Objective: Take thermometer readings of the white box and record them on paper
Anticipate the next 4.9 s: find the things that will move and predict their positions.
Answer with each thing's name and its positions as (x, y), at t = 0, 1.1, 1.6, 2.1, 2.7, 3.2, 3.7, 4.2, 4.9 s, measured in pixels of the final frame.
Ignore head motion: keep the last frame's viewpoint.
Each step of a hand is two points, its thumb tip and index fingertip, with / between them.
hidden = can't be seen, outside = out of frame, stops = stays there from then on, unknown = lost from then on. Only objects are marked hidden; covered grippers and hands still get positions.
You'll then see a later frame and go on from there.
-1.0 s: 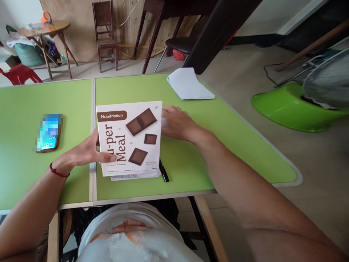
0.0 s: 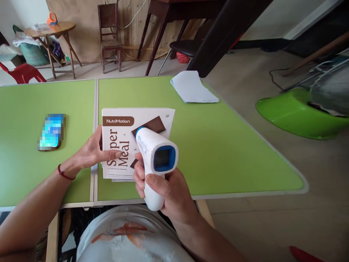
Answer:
white NutriMotion box: (135, 143) (134, 143) (134, 143) (124, 122) (117, 114) (119, 108) stops
white and blue infrared thermometer: (155, 162) (152, 161) (151, 161) (193, 136) (152, 130) (157, 131) stops
black pen: (165, 173) (165, 173) (165, 173) (165, 173) (165, 173) (165, 173) (181, 158) (182, 172) (180, 180)
left hand: (123, 157)/(118, 135) (123, 156)/(118, 137) (122, 157)/(119, 136) (113, 142)/(109, 119) (109, 135)/(102, 111) unknown
right hand: (143, 175)/(139, 170) (138, 174)/(133, 168) (136, 174)/(132, 169) (171, 159)/(171, 153) (151, 135)/(146, 125) (154, 149)/(161, 147) (184, 141)/(177, 133) (148, 162)/(146, 164) (149, 166)/(152, 172)

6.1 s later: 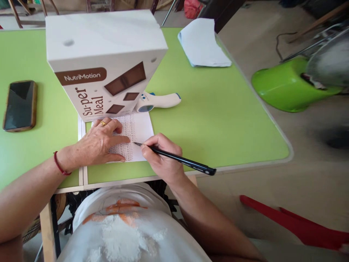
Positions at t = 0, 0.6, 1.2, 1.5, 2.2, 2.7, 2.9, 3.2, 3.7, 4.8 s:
white NutriMotion box: (105, 64) (105, 64) (105, 64) (105, 64) (105, 64) (105, 64) (105, 64) (104, 74) (127, 99) (128, 113)
white and blue infrared thermometer: (155, 101) (155, 101) (155, 101) (155, 101) (155, 101) (155, 101) (155, 101) (150, 101) hidden (159, 144)
black pen: (175, 157) (177, 158) (180, 157) (178, 158) (181, 161) (150, 141) stops
left hand: (127, 158)/(130, 142) (126, 158)/(129, 142) (127, 158)/(129, 142) (127, 158)/(129, 142) (127, 158)/(129, 142) (120, 143)/(115, 133) (86, 100)/(59, 62) (98, 110)/(83, 82) (109, 124)/(99, 103) (112, 133)/(109, 111)
right hand: (144, 145)/(147, 151) (145, 144)/(148, 151) (148, 145)/(150, 150) (146, 145)/(149, 151) (147, 145)/(152, 151) (160, 126)/(154, 132) (165, 120)/(160, 121) (153, 108)/(142, 93) (151, 100)/(153, 96) (132, 163)/(134, 163)

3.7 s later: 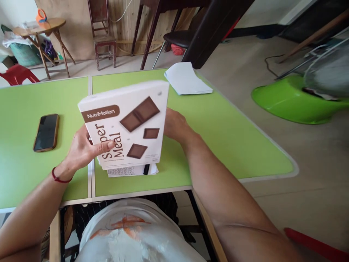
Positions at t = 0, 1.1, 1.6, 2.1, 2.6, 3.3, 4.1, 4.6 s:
white NutriMotion box: (127, 125) (128, 135) (129, 134) (128, 134) (128, 135) (114, 119) (110, 105) (110, 105)
white and blue infrared thermometer: hidden (141, 154) (141, 154) (141, 155) (141, 155) (167, 111) (150, 125) (152, 126)
black pen: (146, 170) (146, 170) (146, 170) (146, 170) (146, 170) (146, 170) (146, 170) (143, 154)
left hand: (114, 143)/(107, 128) (117, 150)/(115, 133) (117, 150)/(114, 128) (117, 150)/(114, 127) (117, 152)/(113, 132) (104, 134)/(99, 115) (100, 132)/(75, 99) (128, 167)/(126, 156)
right hand: (150, 122)/(151, 119) (130, 171)/(134, 173) (128, 170)/(131, 167) (126, 170)/(130, 169) (126, 170)/(130, 170) (166, 126)/(164, 105) (153, 128)/(147, 121) (157, 142)/(157, 147)

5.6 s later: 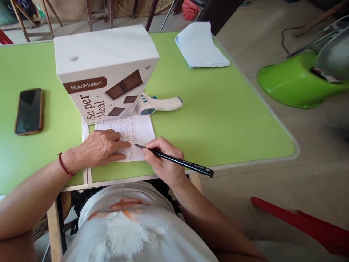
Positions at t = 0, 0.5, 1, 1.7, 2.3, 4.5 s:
black pen: (174, 159) (171, 160) (172, 160) (176, 159) (176, 159) (164, 129)
left hand: (124, 155)/(128, 146) (123, 155)/(128, 146) (124, 155)/(128, 146) (125, 156)/(128, 146) (125, 155)/(128, 145) (103, 112)/(88, 86)
right hand: (143, 148)/(148, 155) (142, 149)/(147, 156) (144, 148)/(148, 155) (146, 148)/(148, 155) (146, 149)/(150, 155) (154, 115)/(149, 111)

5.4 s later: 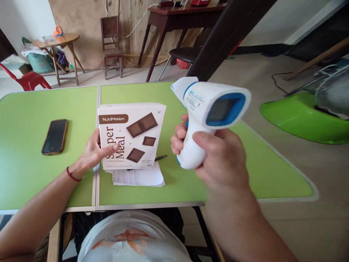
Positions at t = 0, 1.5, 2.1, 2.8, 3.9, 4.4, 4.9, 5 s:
white NutriMotion box: (131, 136) (131, 136) (131, 136) (131, 136) hidden (119, 112) stops
white and blue infrared thermometer: (207, 116) (145, 155) (145, 155) (147, 154) (161, 137) (165, 139) stops
black pen: (160, 158) (160, 158) (160, 158) (160, 158) (160, 158) (167, 151) (183, 180) (181, 188)
right hand: (182, 132)/(180, 125) (133, 165)/(132, 165) (133, 165)/(132, 166) (137, 168)/(135, 165) (161, 149)/(158, 145) (172, 155)/(170, 157) (153, 175)/(155, 176) (153, 177)/(158, 181)

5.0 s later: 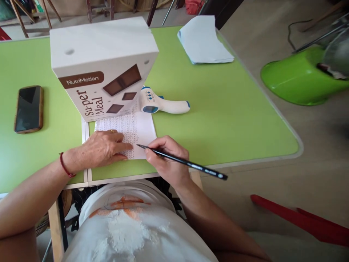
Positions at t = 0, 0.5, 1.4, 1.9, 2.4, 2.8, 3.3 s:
black pen: (182, 161) (175, 160) (175, 161) (177, 159) (177, 161) (181, 159) (182, 159)

